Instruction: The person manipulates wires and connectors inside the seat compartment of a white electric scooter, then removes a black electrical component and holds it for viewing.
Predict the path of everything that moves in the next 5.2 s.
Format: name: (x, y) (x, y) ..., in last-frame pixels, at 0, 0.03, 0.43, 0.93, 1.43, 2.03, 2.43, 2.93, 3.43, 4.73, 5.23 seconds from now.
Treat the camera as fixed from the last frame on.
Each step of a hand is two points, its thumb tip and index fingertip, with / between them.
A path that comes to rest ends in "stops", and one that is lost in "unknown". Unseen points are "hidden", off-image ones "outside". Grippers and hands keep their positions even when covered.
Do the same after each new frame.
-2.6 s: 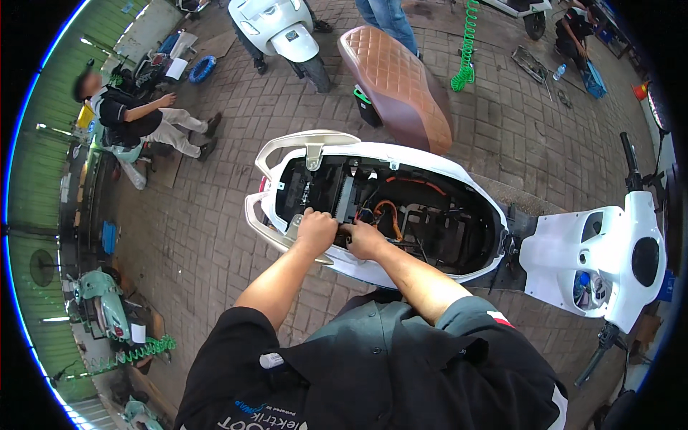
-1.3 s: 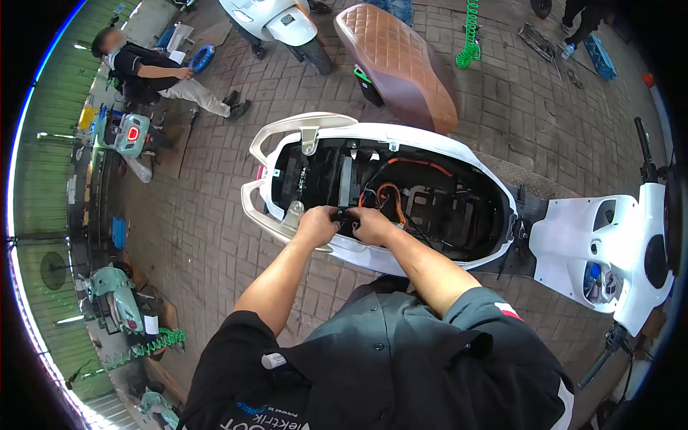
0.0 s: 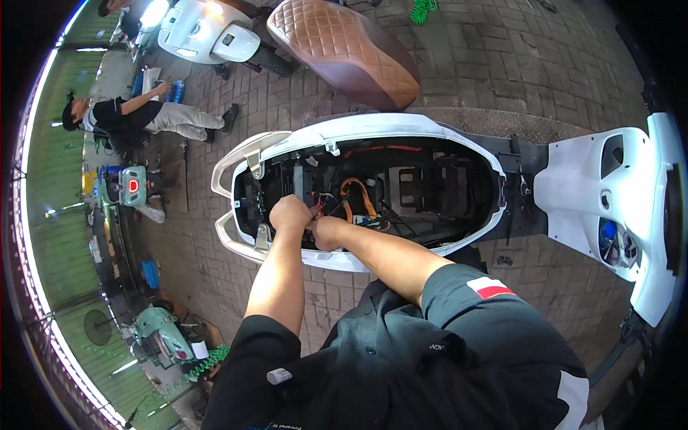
black and silver motor controller: (302, 185) (300, 186) (300, 181) (302, 185) (306, 186) (333, 187) (341, 193) (393, 249) (478, 342) (475, 369) (503, 325)
left hand: (319, 207)/(298, 209) (318, 207)/(297, 211) (314, 201)/(294, 205) (308, 194)/(286, 197) (293, 186)/(279, 195) (302, 206)/(304, 210) (310, 213)/(311, 210) (332, 259)/(352, 247) (412, 324)/(448, 295) (474, 302)/(489, 294) (453, 269)/(449, 276)
right hand: (321, 236)/(304, 227) (320, 237)/(304, 227) (326, 238)/(302, 221) (331, 239)/(309, 227) (348, 208)/(342, 200) (361, 200)/(357, 194) (375, 193)/(388, 191) (399, 277)/(415, 235) (444, 374)/(501, 348) (484, 385)/(487, 395) (496, 335)/(519, 324)

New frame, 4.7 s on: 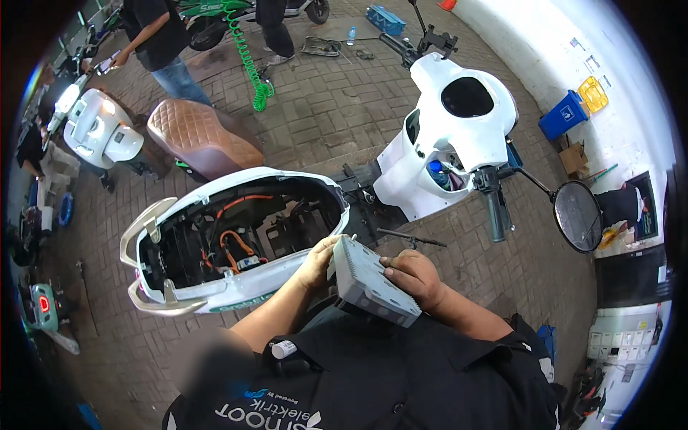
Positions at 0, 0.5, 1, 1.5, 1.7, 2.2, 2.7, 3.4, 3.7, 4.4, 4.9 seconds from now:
black and silver motor controller: (373, 282) (364, 237) (376, 199) (355, 221) (354, 219) (360, 208) stops
black T-handle socket wrench: (413, 238) (413, 238) (413, 238) (413, 238) (413, 238) (397, 224) (386, 214) (381, 230) (378, 236) hidden hidden
left hand: (337, 242)/(349, 238) (313, 236)/(320, 253) (312, 287)/(304, 291) (332, 305)/(325, 305) (334, 308)/(327, 308) (336, 303)/(336, 304) (328, 321)/(335, 316) (316, 315)/(321, 317) (297, 294)/(297, 290) (249, 323)/(253, 319) (281, 330)/(284, 326)
right hand: (387, 282)/(384, 269) (369, 251)/(372, 225) (375, 201)/(379, 196) (358, 226)/(360, 217) (362, 221)/(365, 212) (365, 179)/(355, 172) (389, 206)/(384, 208) (381, 226)/(385, 224) (375, 237)/(381, 231) (412, 230)/(416, 222) (419, 232)/(421, 225)

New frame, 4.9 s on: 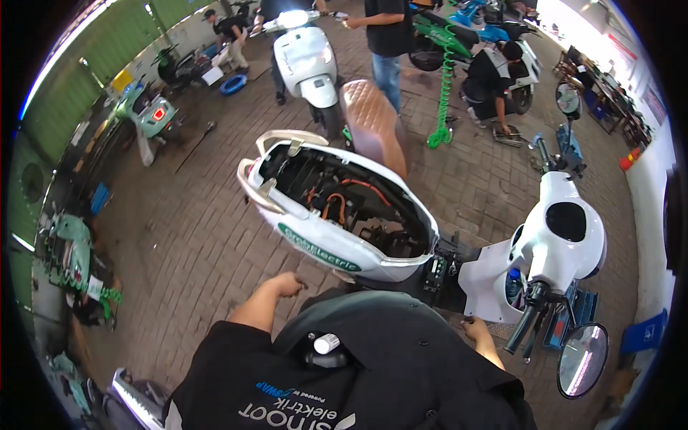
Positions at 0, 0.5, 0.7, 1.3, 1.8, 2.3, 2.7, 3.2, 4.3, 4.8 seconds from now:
black T-handle socket wrench: hidden hidden hidden (406, 264) (405, 273) (402, 266) (370, 243) (351, 232) (356, 227) (357, 235)
left hand: (301, 287)/(306, 289) (302, 273)/(314, 280) (316, 255)/(330, 258) (393, 275)/(408, 252) (398, 277)/(412, 263) (382, 265)/(392, 241) (355, 218)/(360, 189) (327, 208)/(335, 185) (330, 214)/(345, 195) (330, 231)/(350, 212)
right hand: (459, 322)/(464, 320) (443, 333)/(447, 330) (436, 325)/(440, 319) (399, 283)/(406, 270) (407, 286)/(411, 275) (405, 273)/(406, 265) (359, 239)/(358, 238) (330, 223)/(330, 221) (340, 218)/(338, 218) (338, 226)/(335, 229)

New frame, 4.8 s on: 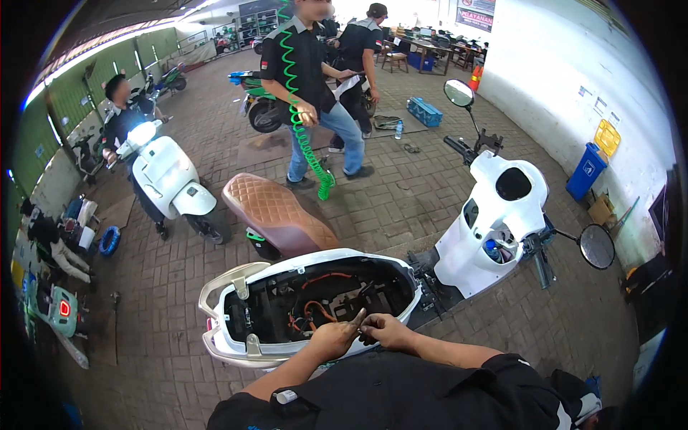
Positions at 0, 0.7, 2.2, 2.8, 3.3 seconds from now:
black T-handle socket wrench: (364, 317) (368, 331) hidden hidden hidden
left hand: (356, 334)/(361, 307) (359, 351)/(371, 323) (393, 355)/(416, 332) (448, 387)/(481, 374) (452, 385)/(483, 375)
right hand: (363, 325)/(360, 329) (365, 338)/(364, 339) (407, 350)/(402, 351) (465, 381)/(456, 383) (469, 386)/(460, 382)

